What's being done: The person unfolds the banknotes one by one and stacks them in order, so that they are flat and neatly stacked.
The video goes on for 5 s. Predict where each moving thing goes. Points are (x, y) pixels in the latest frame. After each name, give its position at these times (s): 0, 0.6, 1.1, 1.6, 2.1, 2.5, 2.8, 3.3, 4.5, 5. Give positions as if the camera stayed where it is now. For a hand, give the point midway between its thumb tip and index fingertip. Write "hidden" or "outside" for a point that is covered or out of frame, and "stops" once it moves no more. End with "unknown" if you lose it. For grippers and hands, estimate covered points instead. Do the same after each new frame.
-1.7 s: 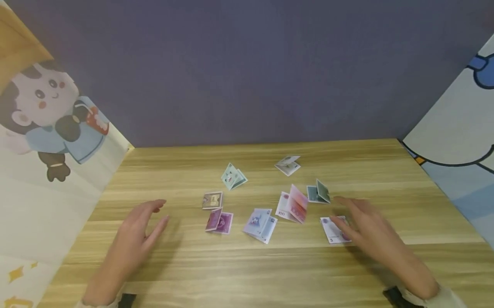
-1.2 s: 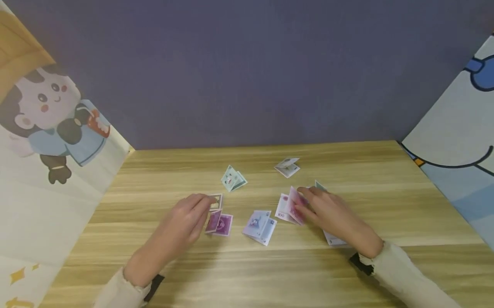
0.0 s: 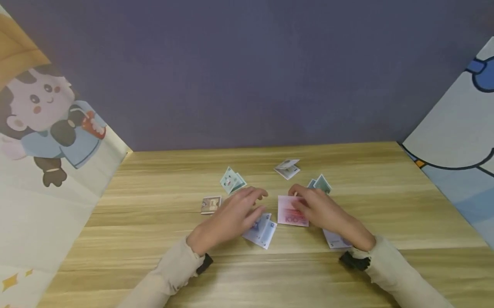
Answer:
pink 100 banknote: (293, 211) (284, 214) (277, 221) (266, 251) (263, 261) (272, 267) (276, 264) (279, 252) (275, 257) (281, 256)
left hand: (271, 203) (273, 212) (262, 219) (256, 245) (256, 245) (249, 259) (255, 254) (256, 242) (259, 255) (253, 236)
right hand: (294, 201) (285, 206) (289, 202) (259, 235) (268, 243) (300, 258) (303, 256) (303, 242) (283, 267) (291, 242)

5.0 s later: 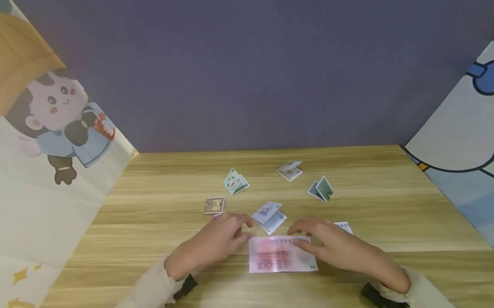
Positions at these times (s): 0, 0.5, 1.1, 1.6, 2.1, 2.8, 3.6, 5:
blue 10 banknote: (269, 217) (269, 217) (269, 215) (268, 216) (271, 217) (270, 217) (269, 200) (270, 222)
left hand: (255, 233) (256, 212) (267, 228) (272, 236) (277, 237) (279, 239) (264, 204) (277, 214)
right hand: (293, 240) (286, 201) (280, 212) (282, 211) (283, 214) (281, 216) (284, 201) (279, 212)

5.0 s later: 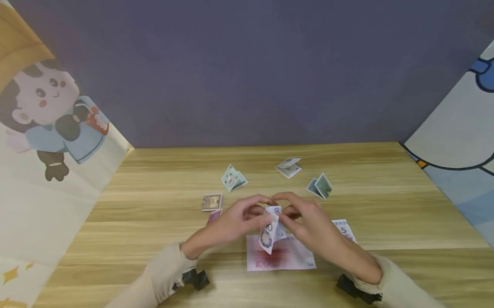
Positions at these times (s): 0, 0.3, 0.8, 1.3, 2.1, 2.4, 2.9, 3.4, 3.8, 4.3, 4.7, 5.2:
pink 100 banknote: (280, 255) (280, 255) (280, 255) (284, 229) hidden hidden hidden hidden hidden hidden hidden hidden
blue 10 banknote: (272, 228) (271, 225) (282, 245) (284, 246) (280, 232) (281, 231) (279, 231) (278, 231) (279, 230) (282, 228) (278, 240) (278, 240)
left hand: (276, 213) (257, 214) (258, 238) (263, 240) (261, 228) (268, 236) (277, 260) (276, 263) (277, 254) (278, 247) (281, 243) (305, 231)
right hand: (278, 211) (294, 217) (301, 232) (299, 233) (298, 221) (297, 220) (300, 225) (296, 234) (298, 232) (319, 214) (329, 220) (331, 231)

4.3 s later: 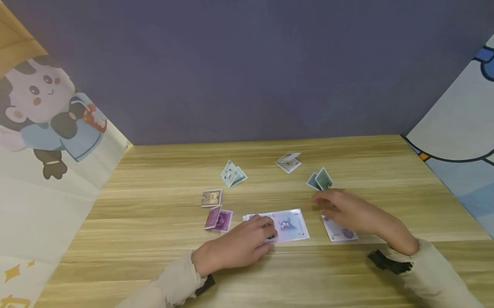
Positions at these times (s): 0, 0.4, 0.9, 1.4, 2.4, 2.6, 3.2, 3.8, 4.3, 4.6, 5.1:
blue 10 banknote: (281, 225) (277, 237) (277, 237) (277, 237) (277, 237) (277, 237) (277, 237) (277, 237) (277, 237) (277, 237) hidden
lilac 5 banknote: (339, 229) (340, 228) (339, 234) (324, 226) (267, 211) (269, 212) (263, 219) (270, 211) (277, 212) (279, 225) (277, 229)
left hand: (277, 243) (281, 239) (305, 227) (311, 225) (258, 211) (259, 213) (263, 217) (255, 210) (252, 216) (256, 228) (255, 231)
right hand: (320, 209) (329, 215) (331, 226) (318, 217) (273, 216) (276, 221) (273, 210) (289, 202) (299, 199) (295, 214) (293, 222)

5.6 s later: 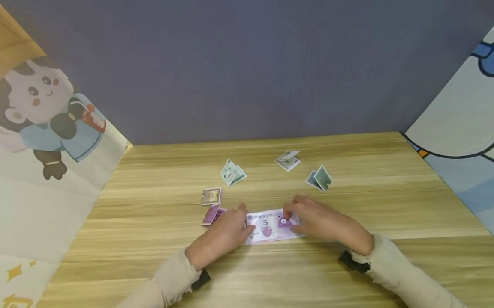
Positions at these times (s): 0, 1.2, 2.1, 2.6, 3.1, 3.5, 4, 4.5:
left hand: (253, 222) (264, 237) (266, 237) (266, 238) (254, 217) (224, 185) (220, 175) (226, 180)
right hand: (292, 227) (289, 231) (288, 231) (289, 232) (285, 216) (270, 189) (242, 164) (239, 166)

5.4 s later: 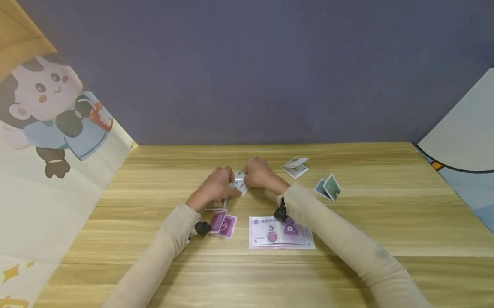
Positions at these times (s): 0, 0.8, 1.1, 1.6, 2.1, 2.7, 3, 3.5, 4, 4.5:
pale green 2 banknote: (239, 182) (238, 183) (239, 180) (256, 178) (276, 208) (284, 219) (285, 220) (289, 213) (290, 219) (288, 205)
left hand: (238, 189) (238, 187) (238, 180) (256, 183) (279, 202) (281, 206) (283, 205) (286, 210) (279, 199) (261, 206)
right hand: (251, 182) (241, 184) (239, 177) (257, 170) (284, 195) (293, 208) (297, 208) (297, 207) (301, 202) (314, 198)

